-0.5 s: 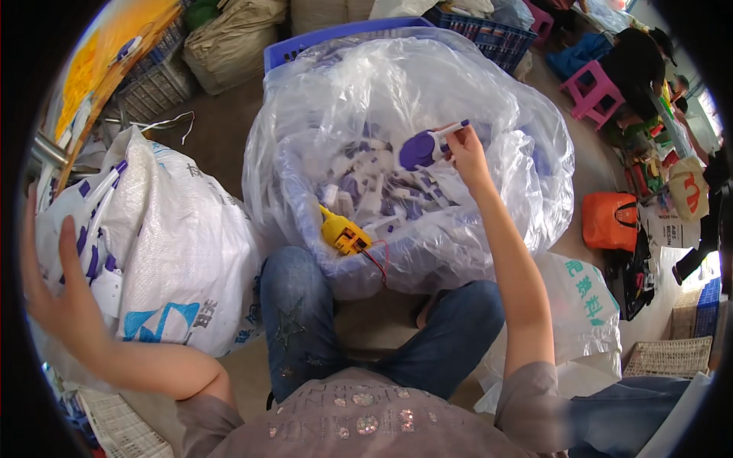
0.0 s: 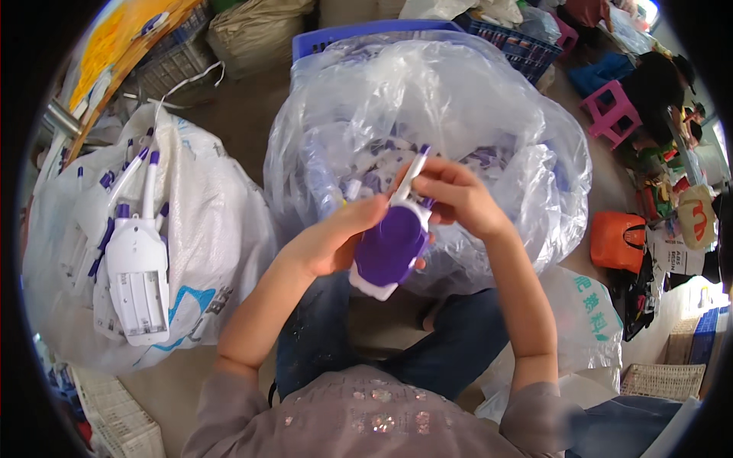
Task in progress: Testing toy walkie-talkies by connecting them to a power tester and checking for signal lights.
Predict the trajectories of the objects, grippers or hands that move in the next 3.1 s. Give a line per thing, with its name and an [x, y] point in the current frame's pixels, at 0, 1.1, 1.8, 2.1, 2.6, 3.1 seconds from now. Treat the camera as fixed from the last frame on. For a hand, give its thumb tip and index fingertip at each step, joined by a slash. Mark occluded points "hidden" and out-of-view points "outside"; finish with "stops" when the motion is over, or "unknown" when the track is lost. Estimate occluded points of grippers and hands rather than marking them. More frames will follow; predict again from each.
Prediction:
white and purple toy walkie-talkie: [392, 240] [365, 193] [384, 212] [380, 208] [373, 216] [371, 204]
yellow power tester with wires: hidden [413, 211] [413, 210] [397, 212] [371, 242] [381, 219]
left hand: [386, 200]/[414, 213] [333, 148]/[373, 169] [362, 159]/[403, 175] [351, 158]/[388, 168] [358, 165]/[389, 173] [344, 155]/[382, 158]
right hand: [417, 176]/[402, 177] [431, 182]/[411, 179] [417, 191]/[428, 197] [398, 193]/[412, 201] [373, 228]/[391, 234] [379, 191]/[393, 194]

